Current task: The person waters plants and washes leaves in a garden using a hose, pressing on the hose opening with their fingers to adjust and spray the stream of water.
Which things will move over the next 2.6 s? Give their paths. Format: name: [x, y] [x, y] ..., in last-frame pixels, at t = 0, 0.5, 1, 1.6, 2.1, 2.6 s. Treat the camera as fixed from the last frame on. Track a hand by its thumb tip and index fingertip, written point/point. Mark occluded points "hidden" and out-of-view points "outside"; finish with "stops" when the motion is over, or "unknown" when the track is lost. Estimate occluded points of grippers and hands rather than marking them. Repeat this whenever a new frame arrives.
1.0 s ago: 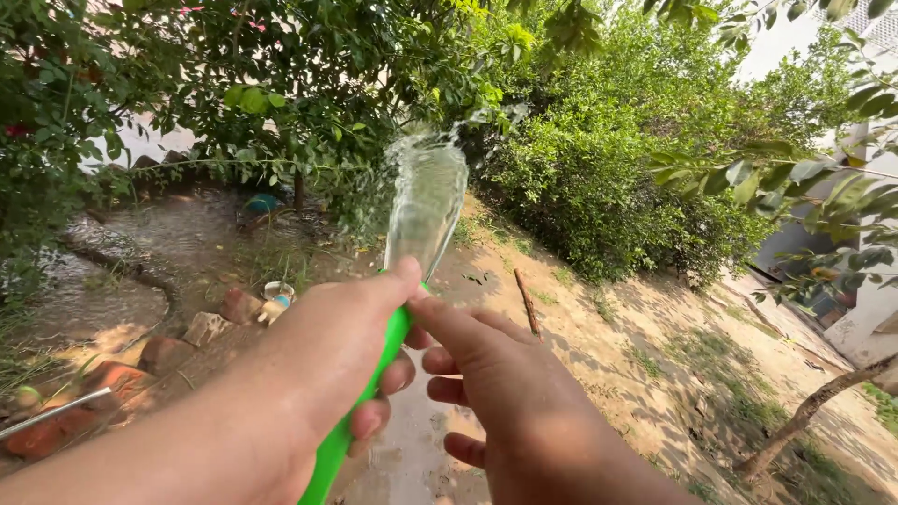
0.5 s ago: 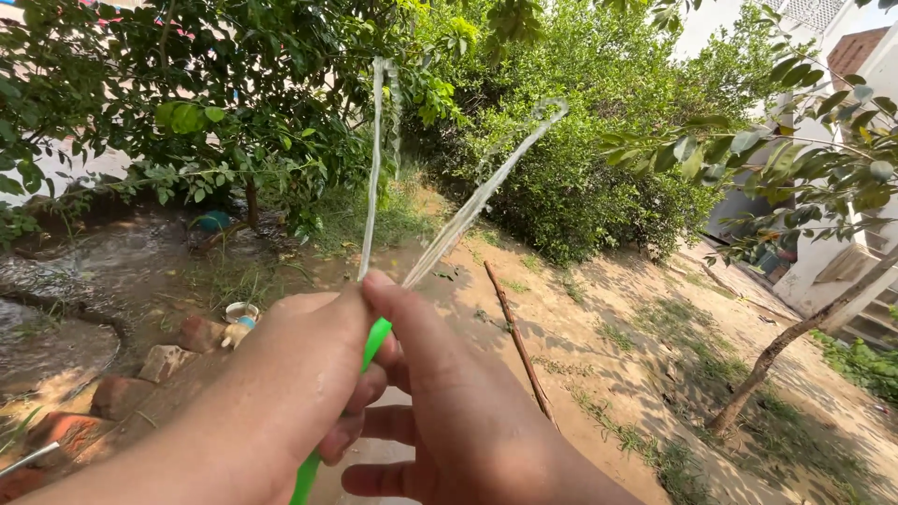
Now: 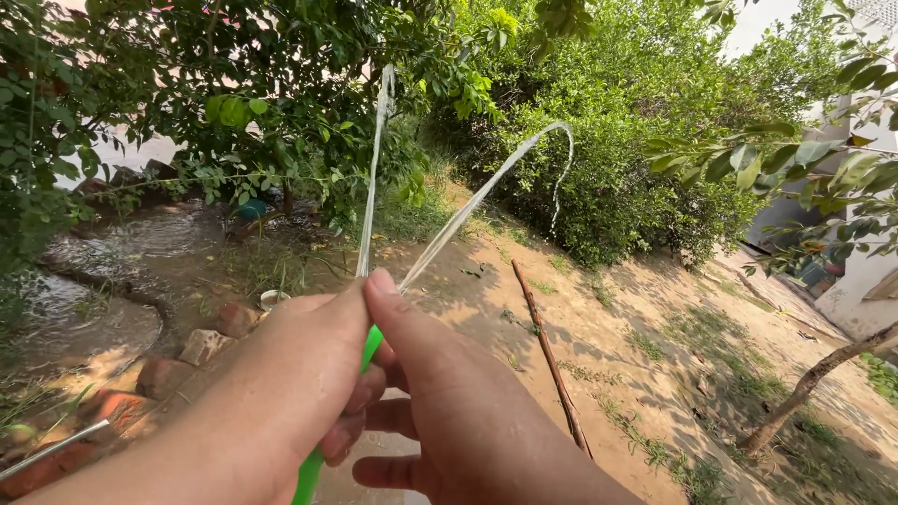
green garden hose: [368, 351] [344, 337] [325, 337] [314, 319] [287, 313] [196, 306]
left hand: [374, 278]/[392, 353] [339, 266]/[370, 343] [315, 261]/[349, 342] [313, 248]/[332, 323] [283, 246]/[307, 319] [188, 221]/[221, 313]
right hand: [383, 280]/[350, 375] [355, 265]/[325, 354] [332, 262]/[304, 358] [315, 245]/[292, 321] [285, 238]/[260, 310] [184, 224]/[160, 306]

